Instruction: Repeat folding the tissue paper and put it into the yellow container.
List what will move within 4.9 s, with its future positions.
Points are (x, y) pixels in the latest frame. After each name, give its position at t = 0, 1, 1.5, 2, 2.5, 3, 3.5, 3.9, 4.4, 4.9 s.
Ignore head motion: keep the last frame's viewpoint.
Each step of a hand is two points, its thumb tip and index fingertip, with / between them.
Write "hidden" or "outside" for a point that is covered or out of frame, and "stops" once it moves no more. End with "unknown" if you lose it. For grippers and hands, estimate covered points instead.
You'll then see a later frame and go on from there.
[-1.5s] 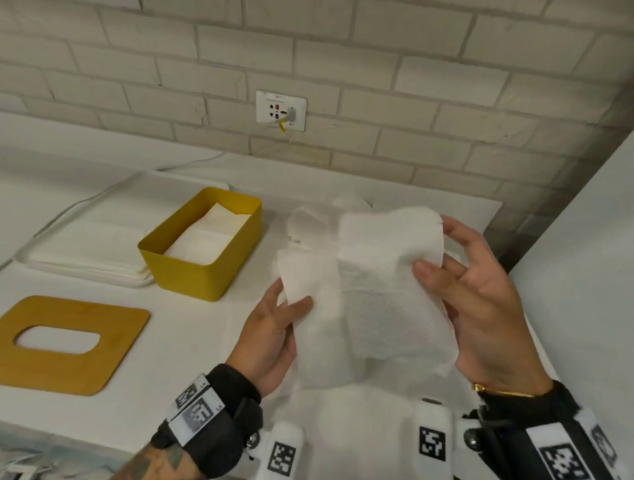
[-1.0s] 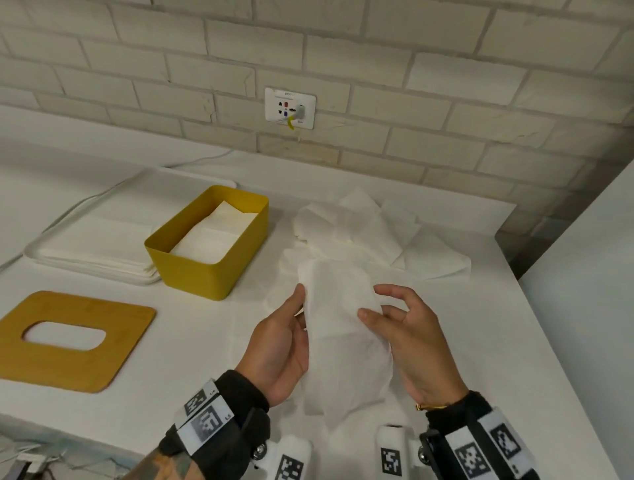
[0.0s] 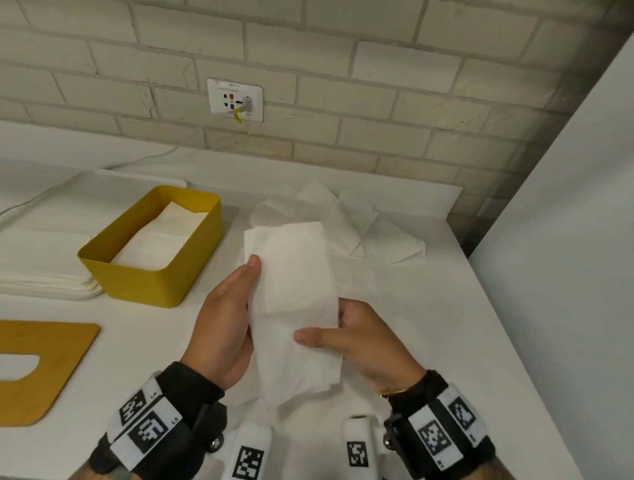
stack of folded white tissues: (293, 309) (221, 324) (213, 330) (217, 329) (209, 334) (231, 338) (221, 339) (236, 336) (251, 336) (267, 330)
white tissue sheet: hidden (328, 357) (328, 357) (321, 354) (355, 340) (352, 345) (357, 368) (354, 368) (321, 295) (268, 330)
left hand: (256, 258)/(283, 253) (190, 289)/(208, 280) (181, 295)/(194, 284) (187, 294)/(200, 282) (179, 298)/(195, 288) (207, 303)/(222, 297) (194, 303)/(209, 294) (208, 301)/(224, 291) (221, 299)/(242, 292) (216, 289)/(253, 289)
right hand: (296, 334)/(297, 306) (357, 343)/(371, 315) (339, 326)/(341, 308) (327, 310)/(331, 302) (398, 300)/(402, 298) (363, 295)/(362, 287) (400, 386)/(396, 379) (347, 357)/(342, 329) (334, 258)/(324, 244) (282, 301)/(279, 304)

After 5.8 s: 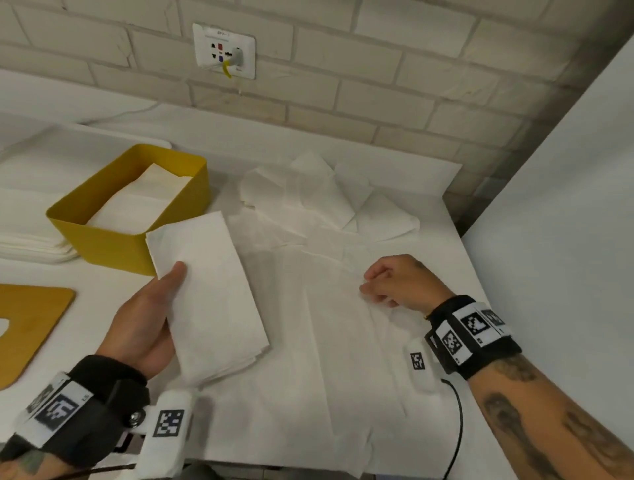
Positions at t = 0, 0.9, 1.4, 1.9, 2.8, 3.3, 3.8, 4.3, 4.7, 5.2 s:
stack of folded white tissues: (209, 297) (216, 291) (294, 323) (290, 320) (260, 311) (216, 281) (206, 303) (207, 306) (209, 305) (217, 294)
white tissue sheet: (352, 351) (345, 340) (299, 312) (292, 316) (260, 311) hidden hidden hidden hidden hidden
white tissue sheet: hidden hidden hidden hidden hidden hidden (349, 323) (339, 313) (349, 315) (360, 299)
left hand: (183, 264)/(197, 260) (188, 252)/(208, 246) (285, 265)/(305, 269) (262, 249)/(294, 259) (210, 230)/(248, 237) (188, 242)/(200, 227) (179, 264)/(194, 250) (178, 266)/(191, 251) (181, 265)/(195, 250) (190, 255)/(202, 241)
right hand: (359, 289)/(364, 280) (327, 269)/(322, 268) (290, 233)/(301, 231) (277, 241)/(277, 241) (262, 345)/(260, 324) (305, 348)/(306, 335) (343, 307)/(350, 280) (342, 304)/(352, 279) (343, 275)/(347, 268) (364, 255)/(367, 250)

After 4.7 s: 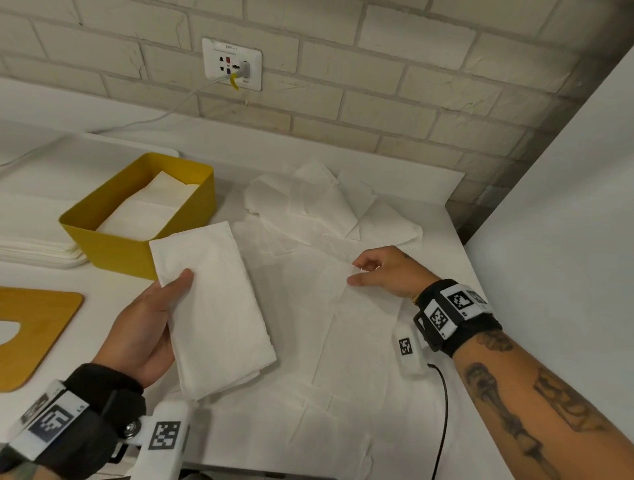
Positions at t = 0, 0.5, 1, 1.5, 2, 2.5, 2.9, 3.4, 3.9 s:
stack of folded white tissues: (214, 310) (222, 299) (229, 297) (229, 291) (242, 269) (291, 241) (320, 321) (304, 308) (299, 299)
white tissue sheet: (352, 322) (362, 306) (365, 301) (380, 290) (399, 270) (382, 266) (329, 324) (306, 306) (356, 254)
left hand: (187, 271)/(201, 257) (197, 260)/(208, 247) (206, 257)/(215, 244) (205, 251)/(213, 236) (221, 225)/(235, 213) (284, 206)/(300, 206) (305, 244)/(331, 255) (286, 266)/(306, 264) (272, 243)/(302, 248)
right hand: (346, 282)/(350, 275) (366, 262)/(370, 257) (383, 249)/(381, 248) (391, 285)/(390, 275) (424, 244)/(428, 200) (400, 211)/(375, 135) (313, 237)/(308, 202) (335, 268)/(354, 221) (392, 264)/(381, 216)

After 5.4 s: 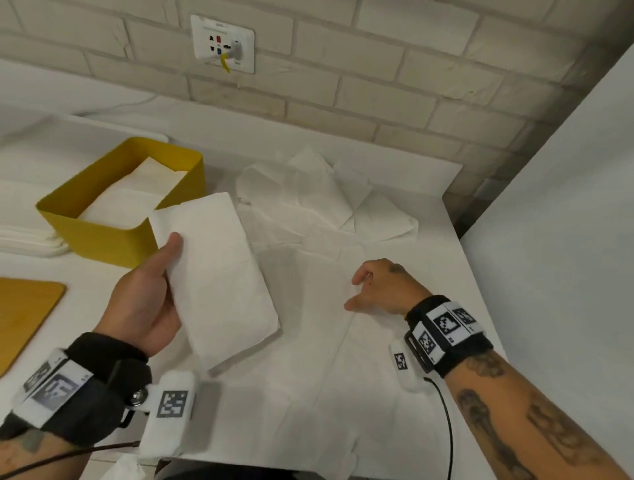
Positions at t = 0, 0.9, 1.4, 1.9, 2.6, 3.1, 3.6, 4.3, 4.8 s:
stack of folded white tissues: (217, 280) (216, 282) (209, 277) (280, 270) (292, 332) (293, 312) (283, 279) (285, 285) (299, 274)
white tissue sheet: (317, 332) (316, 327) (326, 330) (311, 317) (300, 337) (295, 312) (283, 277) (294, 281) (300, 274)
left hand: (180, 234)/(195, 230) (177, 236)/(195, 230) (168, 232)/(184, 225) (279, 223)/(300, 230) (283, 242)/(310, 255) (271, 247)/(294, 254) (239, 233)/(273, 238) (245, 234)/(272, 238) (256, 229)/(284, 228)
right hand: (342, 306)/(352, 285) (340, 294)/(344, 277) (371, 316)/(357, 262) (334, 249)/(322, 186) (285, 250)/(275, 191) (313, 259)/(328, 216) (298, 294)/(322, 282) (314, 307)/(313, 278) (306, 295)/(322, 248)

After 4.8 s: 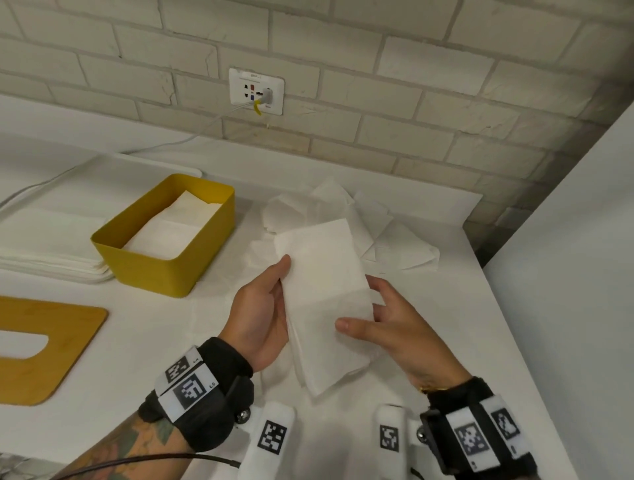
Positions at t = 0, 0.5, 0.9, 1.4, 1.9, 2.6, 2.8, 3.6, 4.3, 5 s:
stack of folded white tissues: (327, 305) (317, 310) (329, 302) (335, 291) (341, 276) (245, 329) (219, 335) (223, 340) (305, 282) (306, 311)
white tissue sheet: hidden hidden hidden hidden hidden (349, 354) (349, 354) (360, 346) (417, 304) (359, 318)
left hand: (286, 261)/(312, 260) (294, 257)/(310, 245) (308, 289)/(323, 283) (307, 292)/(317, 273) (302, 289)/(311, 267) (229, 296)/(244, 294) (202, 304)/(218, 300) (205, 307)/(223, 306) (296, 255)/(313, 260) (301, 277)/(317, 285)
right hand: (335, 327)/(348, 279) (323, 323)/(320, 302) (339, 306)/(327, 295) (353, 273)/(344, 260) (347, 286)/(343, 272) (340, 361)/(340, 352) (386, 335)/(395, 318) (378, 321)/(386, 316) (417, 262)/(415, 255) (392, 242)/(386, 240)

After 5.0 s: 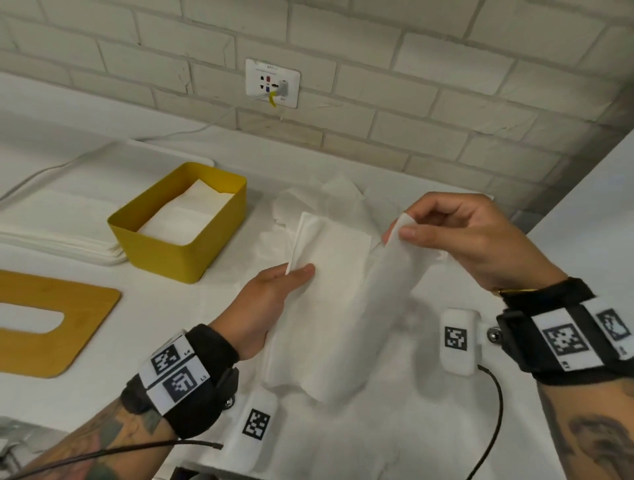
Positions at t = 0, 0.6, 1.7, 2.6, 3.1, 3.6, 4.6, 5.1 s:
stack of folded white tissues: (315, 302) (344, 332) (262, 305) (258, 300) (315, 337) (315, 346) (308, 321) (333, 344)
white tissue sheet: (371, 307) (363, 333) (261, 302) hidden hidden hidden hidden hidden
white tissue sheet: hidden hidden (368, 373) (368, 366) (368, 343) (358, 339) (360, 345) (341, 346)
left hand: (312, 268)/(326, 277) (332, 251)/(360, 263) (233, 260)/(250, 258) (227, 254)/(245, 247) (330, 276)/(349, 265) (331, 274)/(351, 263) (318, 252)/(341, 253) (325, 275)/(342, 274)
right hand: (406, 236)/(399, 233) (359, 239)/(355, 234) (378, 319)/(380, 305) (385, 301)/(384, 299) (365, 263)/(362, 262) (331, 247)/(336, 254) (361, 244)/(351, 235) (331, 255)/(327, 240)

